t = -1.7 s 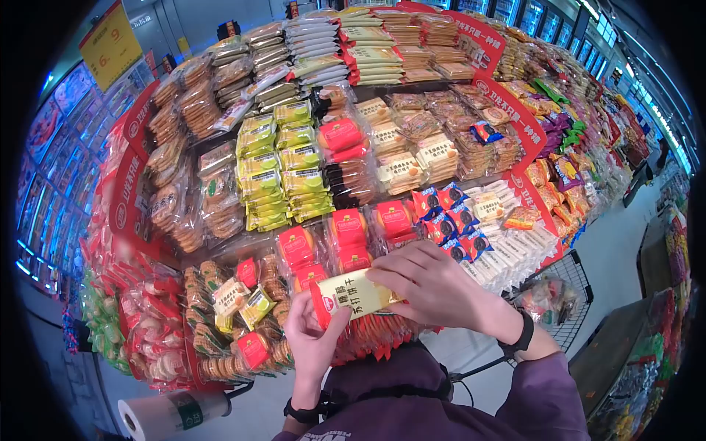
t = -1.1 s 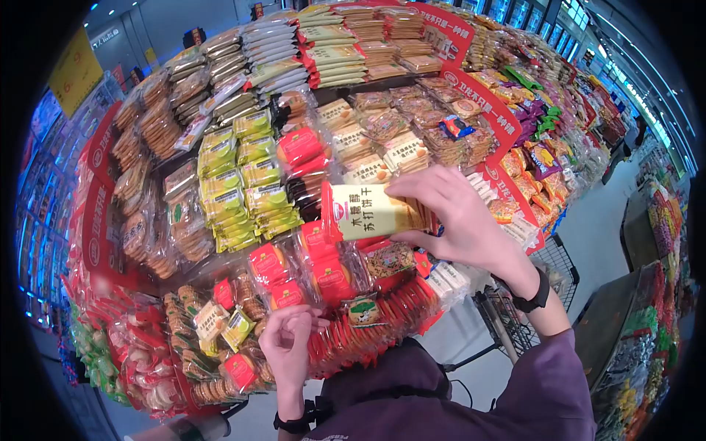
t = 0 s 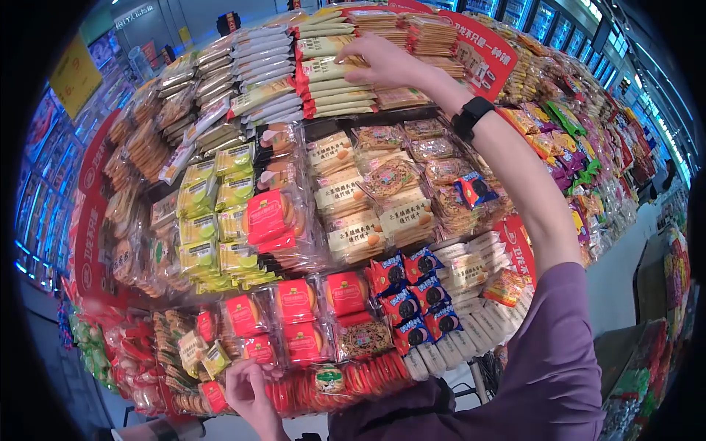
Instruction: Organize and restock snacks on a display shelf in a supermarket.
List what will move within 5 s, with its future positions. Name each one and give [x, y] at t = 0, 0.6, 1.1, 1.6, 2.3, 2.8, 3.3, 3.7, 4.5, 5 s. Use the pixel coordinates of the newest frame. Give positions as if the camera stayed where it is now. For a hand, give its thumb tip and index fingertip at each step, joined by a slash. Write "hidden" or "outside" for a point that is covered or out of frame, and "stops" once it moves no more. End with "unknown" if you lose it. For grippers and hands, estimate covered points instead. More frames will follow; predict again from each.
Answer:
cream soda cracker packet with red ends: [263, 96] [263, 96] [251, 98] [216, 117] [331, 377] [299, 400] [288, 403] [284, 426] [294, 424] [293, 422]
left hand: [253, 364]/[253, 360] [242, 368]/[241, 363] [240, 383]/[239, 377] [260, 387]/[261, 380] [324, 391]/[336, 391] [289, 405]/[278, 381] [276, 415]/[268, 401] [266, 418]/[270, 423] [276, 417]/[282, 424] [274, 416]/[280, 421]
right hand: [347, 77]/[339, 58] [282, 93]/[277, 74] [267, 100]/[255, 91] [251, 112]/[236, 96] [361, 412]/[347, 405] [305, 405]/[304, 386] [292, 415]/[288, 404] [297, 419]/[284, 427] [303, 420]/[302, 425] [301, 419]/[300, 423]

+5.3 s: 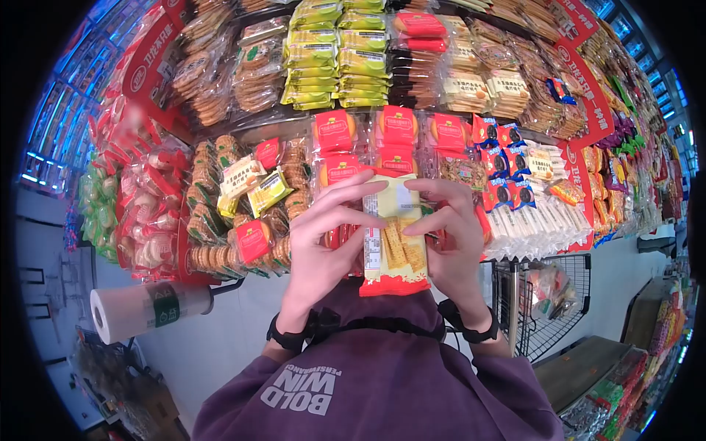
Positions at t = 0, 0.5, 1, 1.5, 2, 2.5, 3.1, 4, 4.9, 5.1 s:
cream soda cracker packet with red ends: [394, 235] [402, 207] [367, 206] [382, 207] [384, 209] [395, 207] [393, 220] [382, 201] [376, 221] [396, 209]
left hand: [367, 229]/[382, 224] [370, 231]/[370, 212] [370, 222]/[354, 196] [363, 217]/[366, 205] [366, 212]/[358, 187] [364, 220]/[360, 195] [393, 237]/[374, 193] [390, 227]/[369, 171] [352, 196]/[352, 171] [351, 198]/[366, 189]
right hand: [403, 235]/[409, 230] [391, 232]/[411, 206] [378, 239]/[390, 194] [401, 224]/[395, 197] [395, 229]/[396, 196] [414, 215]/[417, 197] [397, 234]/[397, 197] [383, 254]/[382, 223] [394, 242]/[390, 212] [393, 220]/[396, 201]

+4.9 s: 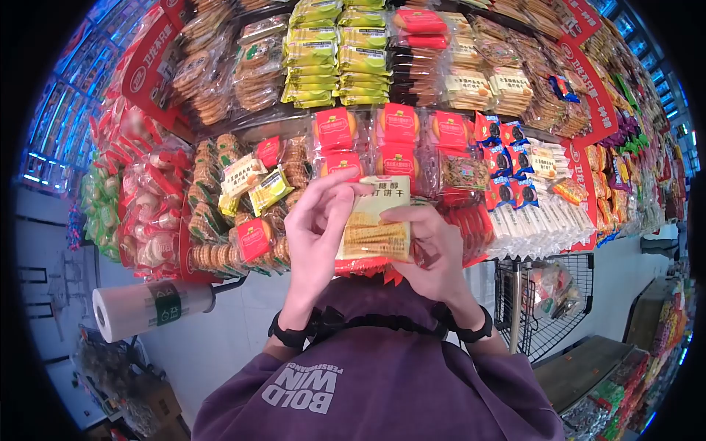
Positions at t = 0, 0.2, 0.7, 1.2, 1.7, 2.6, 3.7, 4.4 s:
cream soda cracker packet with red ends: [375, 220] [395, 209] [383, 210] [386, 208] [465, 164] outside outside outside
left hand: [351, 195]/[352, 170] [349, 197]/[365, 188] [365, 213]/[361, 195] [385, 224]/[354, 173] [407, 210]/[382, 159] outside outside outside
right hand: [394, 242]/[389, 212] [392, 220]/[396, 201] [411, 233]/[395, 217] [389, 250]/[410, 217] [481, 198]/[476, 152] outside outside outside

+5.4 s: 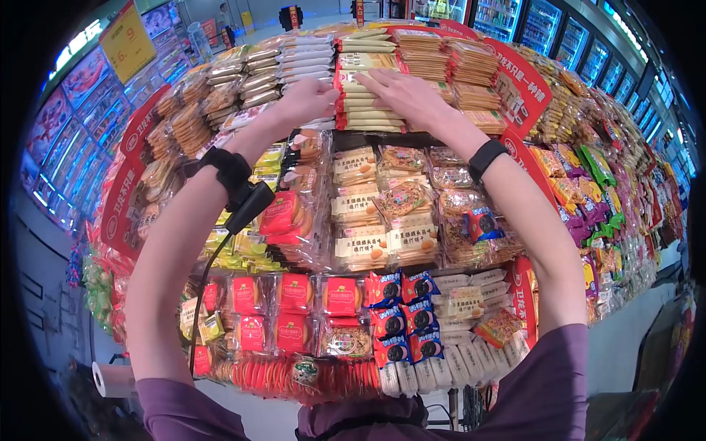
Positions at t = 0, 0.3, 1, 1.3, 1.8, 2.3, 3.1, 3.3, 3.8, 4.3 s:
white and purple raisin biscuit packet: [249, 115] [249, 115] [249, 115] [249, 115] [249, 115] [244, 117] [216, 156] [213, 210] [234, 355] [247, 372]
left hand: [337, 93]/[336, 99] [339, 92]/[338, 105] [321, 94]/[315, 101] [271, 94]/[266, 106] [199, 157]/[196, 152] [193, 190]/[190, 184] [183, 172]/[201, 165] [182, 232]/[192, 218] [215, 369]/[206, 370] [227, 384]/[223, 387]
right hand: [373, 103]/[358, 75] [372, 100]/[360, 72] [378, 101]/[364, 70] [373, 99]/[360, 65] [301, 127]/[295, 107] [245, 129]/[248, 108] [211, 180]/[192, 147] [203, 246]/[173, 203] [253, 376]/[236, 380] [261, 387]/[252, 391]

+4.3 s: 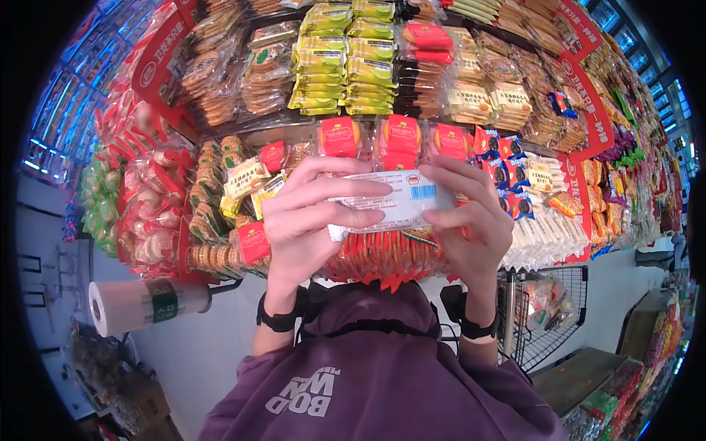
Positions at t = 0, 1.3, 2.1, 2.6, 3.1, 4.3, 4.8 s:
white and purple raisin biscuit packet: [390, 201] [414, 204] [385, 208] [374, 203] [399, 214] outside outside
left hand: [366, 219]/[379, 213] [419, 227]/[398, 175] [377, 241]/[344, 161] [381, 259]/[380, 205] [396, 250]/[384, 179] outside outside
right hand: [425, 212]/[428, 210] [375, 240]/[384, 194] [403, 242]/[447, 165] [362, 241]/[420, 154] [387, 194]/[409, 166] outside outside

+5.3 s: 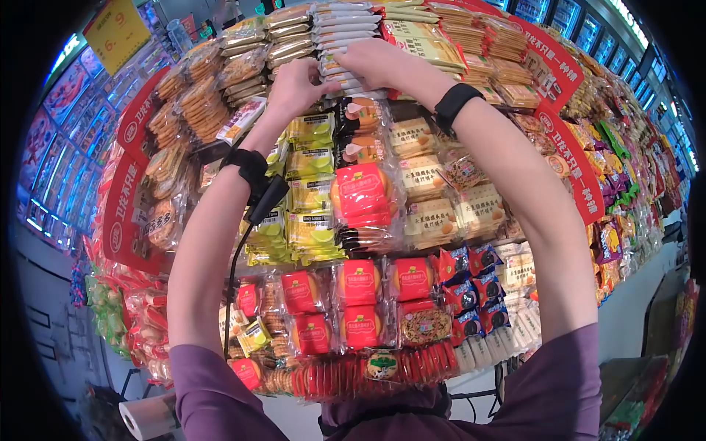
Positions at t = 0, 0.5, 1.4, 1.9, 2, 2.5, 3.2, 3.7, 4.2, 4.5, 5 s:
white and purple raisin biscuit packet: [242, 119] [242, 119] [246, 115] [232, 109] [220, 113] [252, 163] [353, 405] [363, 395] [392, 382] [431, 380] [429, 392]
left hand: [336, 87]/[318, 69] [322, 83]/[304, 61] [248, 133]/[236, 114] [218, 124]/[218, 112] [210, 118]/[211, 104] [204, 185]/[216, 151] [316, 413]/[304, 411] [328, 403]/[319, 406] [366, 407]/[367, 412] [404, 408]/[418, 415] [404, 404]/[368, 392]
right hand: [365, 82]/[344, 60] [351, 80]/[340, 57] [284, 91]/[291, 77] [281, 73]/[287, 59] [287, 74]/[293, 58] [273, 175]/[280, 130] [385, 413]/[382, 417] [386, 399]/[389, 405] [424, 367]/[421, 370] [443, 363]/[447, 363] [450, 394]/[483, 371]

